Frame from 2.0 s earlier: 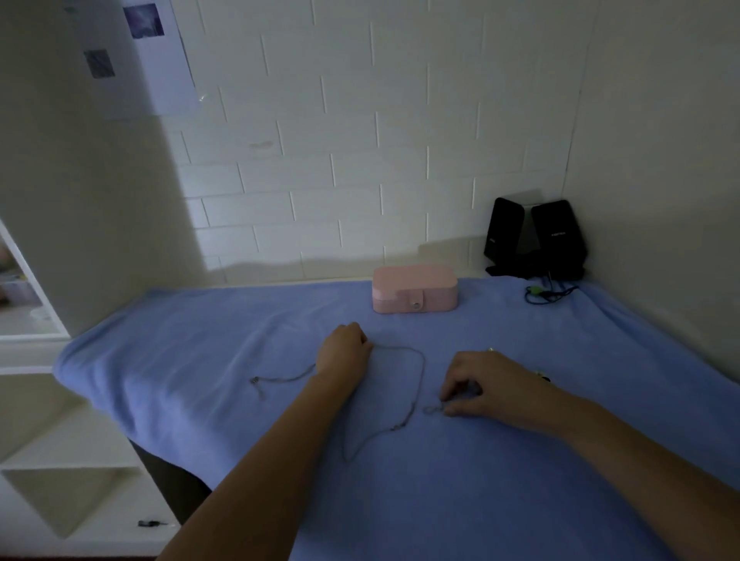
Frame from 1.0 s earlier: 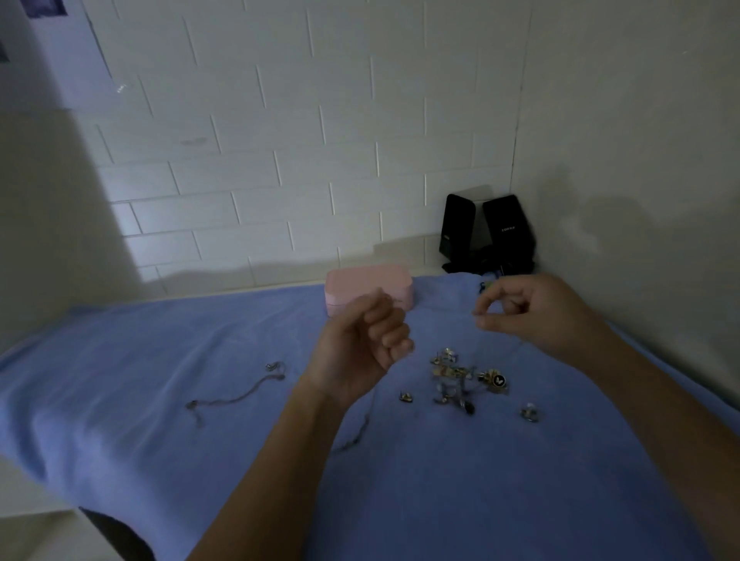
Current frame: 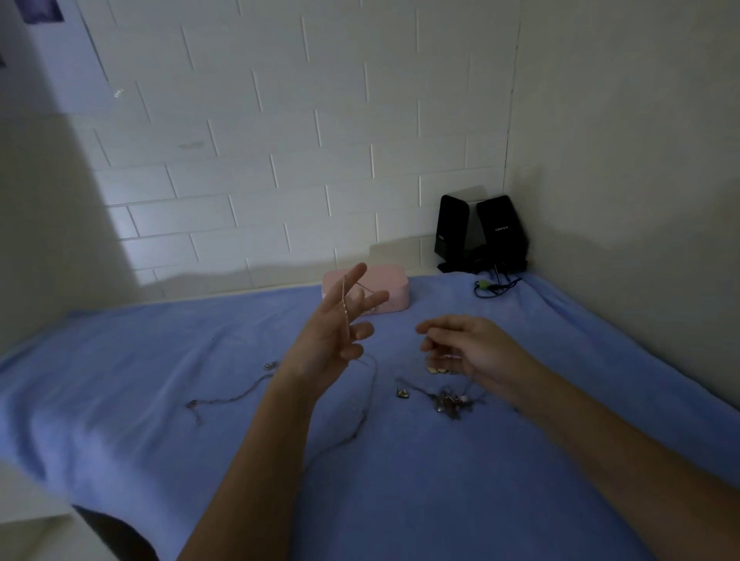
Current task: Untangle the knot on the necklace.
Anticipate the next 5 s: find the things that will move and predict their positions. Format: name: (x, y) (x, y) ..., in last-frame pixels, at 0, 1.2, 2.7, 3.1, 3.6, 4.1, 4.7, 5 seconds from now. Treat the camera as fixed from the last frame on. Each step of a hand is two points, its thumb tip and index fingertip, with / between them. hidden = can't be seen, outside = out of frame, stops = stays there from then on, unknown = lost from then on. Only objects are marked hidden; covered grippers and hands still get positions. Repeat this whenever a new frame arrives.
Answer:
thin silver chain necklace: (349, 307) (334, 339) (423, 304) (357, 351) (362, 386) (419, 340) (411, 436) (413, 414)
necklace with dark oval pendant: hidden hidden hidden hidden hidden hidden (468, 360) (483, 357)
knotted necklace with pearl charm: (449, 401) (452, 394) (503, 399) stops
left hand: (366, 295)/(369, 267) (373, 314)/(392, 313) (416, 326)/(397, 356) (417, 348)/(427, 336) (397, 352)/(401, 375) (390, 318)/(384, 343) (415, 365)/(413, 382) (415, 341)/(410, 344)
right hand: (428, 332)/(414, 335) (403, 363)/(398, 365) (498, 266)/(490, 288) (523, 255)/(501, 264) (490, 337)/(509, 352) (391, 406)/(375, 370) (461, 359)/(471, 365) (471, 335)/(476, 339)

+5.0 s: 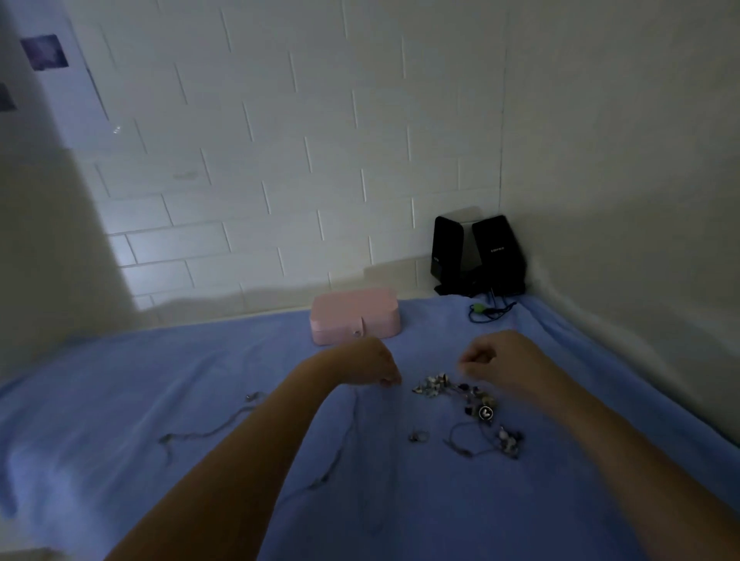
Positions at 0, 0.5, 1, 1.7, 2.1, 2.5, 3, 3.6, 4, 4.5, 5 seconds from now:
necklace with dark oval pendant: (468, 391) hidden (503, 366) (404, 368) (454, 313) (434, 294) (552, 363) (583, 445) (561, 456) stops
knotted necklace with pearl charm: (488, 442) (488, 442) (488, 442) (488, 442) (488, 442) (488, 442) (488, 442) (513, 443) (497, 442) (454, 409) (443, 380)
left hand: (398, 373)/(395, 375) (489, 351)/(507, 337) (454, 360)/(465, 372) (400, 333)/(399, 350) (433, 356)/(435, 382) (403, 341)/(406, 369) (490, 420)/(498, 426) (526, 463)/(513, 462) (478, 451)/(471, 452) (444, 360)/(438, 393) (436, 351)/(429, 391)
right hand: (456, 367)/(461, 372) (487, 293)/(479, 284) (500, 334)/(482, 330) (550, 268)/(558, 296) (592, 228)/(558, 238) (555, 249)/(512, 253) (559, 263)/(539, 272) (524, 339)/(533, 347) (476, 337)/(479, 337) (452, 384)/(445, 382) (446, 356)/(448, 374)

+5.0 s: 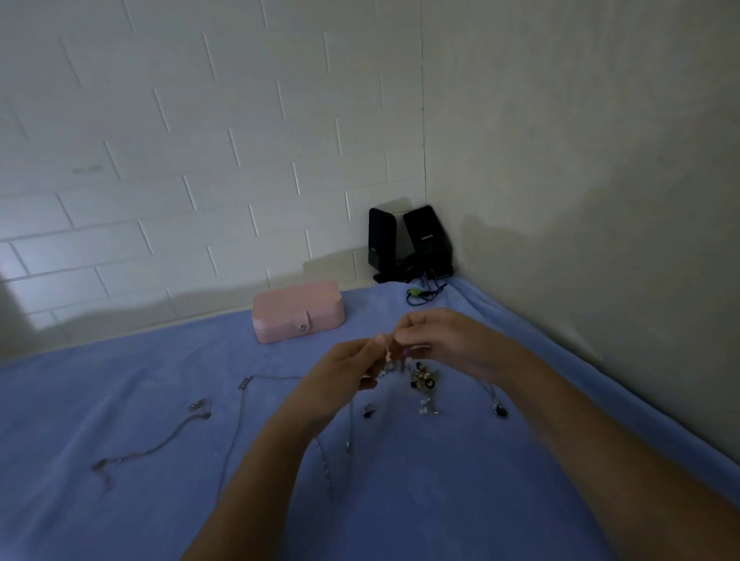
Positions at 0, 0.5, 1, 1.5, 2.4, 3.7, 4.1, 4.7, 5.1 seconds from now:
knotted necklace with pearl charm: (391, 359) (388, 309) (379, 305) (369, 340) (379, 325) (383, 348) (382, 346) (379, 341) (374, 351)
left hand: (383, 333)/(380, 370) (326, 305)/(319, 334) (330, 320)/(337, 321) (330, 313)/(348, 319) (337, 332)/(363, 336) (341, 321)/(353, 320) (388, 355)/(383, 307) (398, 362)/(375, 291) (394, 364)/(372, 289)
right hand: (393, 336)/(395, 352) (433, 301)/(420, 319) (415, 321)/(400, 308) (403, 363)/(391, 358) (396, 322)/(380, 339) (398, 343)/(393, 344) (390, 336)/(388, 337) (393, 332)/(394, 336) (384, 343)/(371, 321)

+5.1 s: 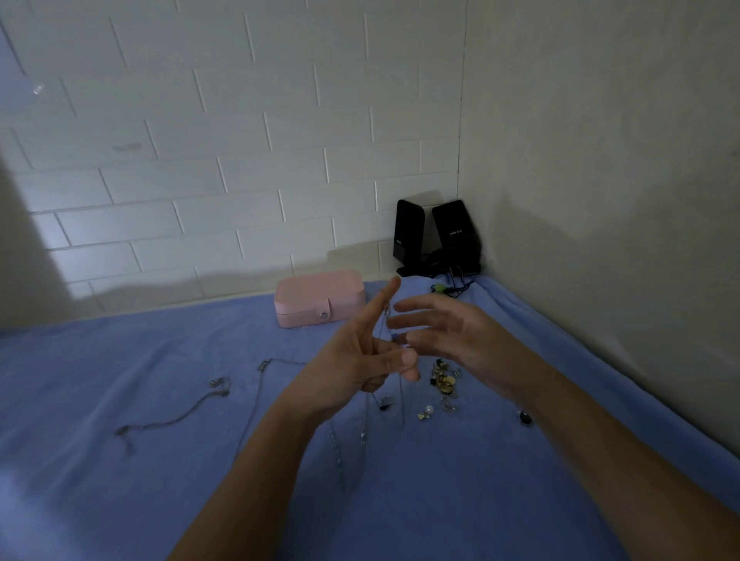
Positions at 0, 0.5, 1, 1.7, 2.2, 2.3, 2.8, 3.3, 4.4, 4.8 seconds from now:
knotted necklace with pearl charm: (397, 341) (417, 346) (418, 342) (405, 332) (403, 334) (404, 335) (412, 328) (404, 333) (388, 340) (396, 329)
left hand: (416, 357)/(397, 279) (421, 362)/(407, 279) (417, 362)/(407, 279) (394, 327)/(391, 281) (407, 348)/(404, 297) (412, 345)/(417, 328) (391, 328)/(405, 329) (373, 312)/(391, 329) (381, 310)/(398, 319) (375, 305)/(393, 321)
right hand: (406, 335)/(394, 312) (418, 338)/(417, 336) (411, 355)/(422, 347) (411, 341)/(409, 330) (408, 335)/(408, 335) (407, 335)/(401, 332) (416, 323)/(415, 325) (412, 335)/(402, 328) (388, 354)/(392, 347) (412, 313)/(397, 321)

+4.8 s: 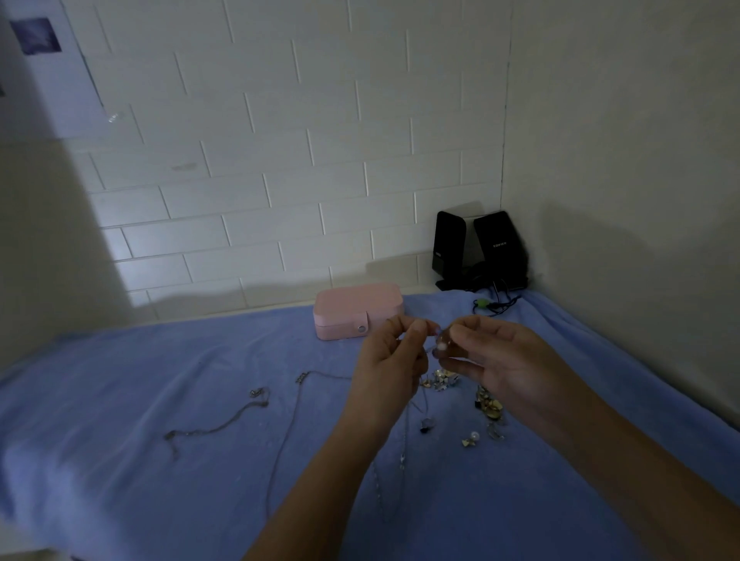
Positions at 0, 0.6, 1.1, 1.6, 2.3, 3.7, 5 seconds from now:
knotted necklace with pearl charm: (441, 347) (434, 355) (439, 344) (446, 337) (463, 358) (449, 358) (456, 370)
left hand: (417, 321)/(437, 338) (397, 308)/(416, 320) (398, 309)/(419, 326) (450, 343)/(453, 337) (454, 356)/(455, 369) (450, 342)/(452, 375) (457, 370)/(451, 376)
right hand: (458, 331)/(442, 339) (445, 354)/(441, 370) (452, 350)/(436, 346) (455, 342)/(448, 336) (478, 332)/(458, 340) (450, 357)/(448, 354) (455, 359)/(448, 362)

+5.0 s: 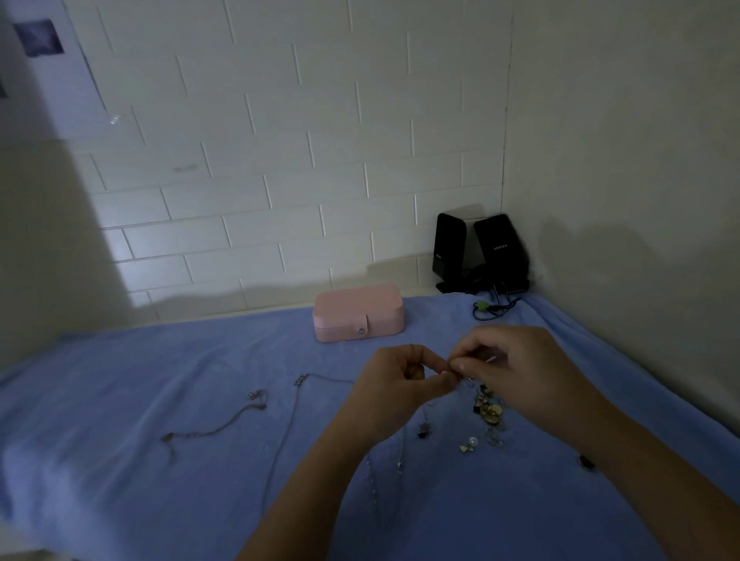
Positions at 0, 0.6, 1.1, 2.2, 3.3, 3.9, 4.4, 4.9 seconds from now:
knotted necklace with pearl charm: (454, 374) (448, 371) (446, 373) (449, 353) (448, 356) (445, 359) (454, 360) (434, 358)
left hand: (455, 374)/(449, 380) (448, 367)/(447, 375) (452, 378)/(445, 378) (424, 338)/(431, 357) (444, 360)/(453, 370) (436, 347)/(411, 379) (450, 364)/(452, 383) (436, 346)/(439, 356)
right hand: (454, 363)/(446, 366) (447, 379)/(440, 372) (450, 376)/(448, 377) (457, 350)/(447, 357) (455, 344)/(467, 338) (453, 342)/(457, 337) (446, 353)/(439, 348) (446, 360)/(434, 338)

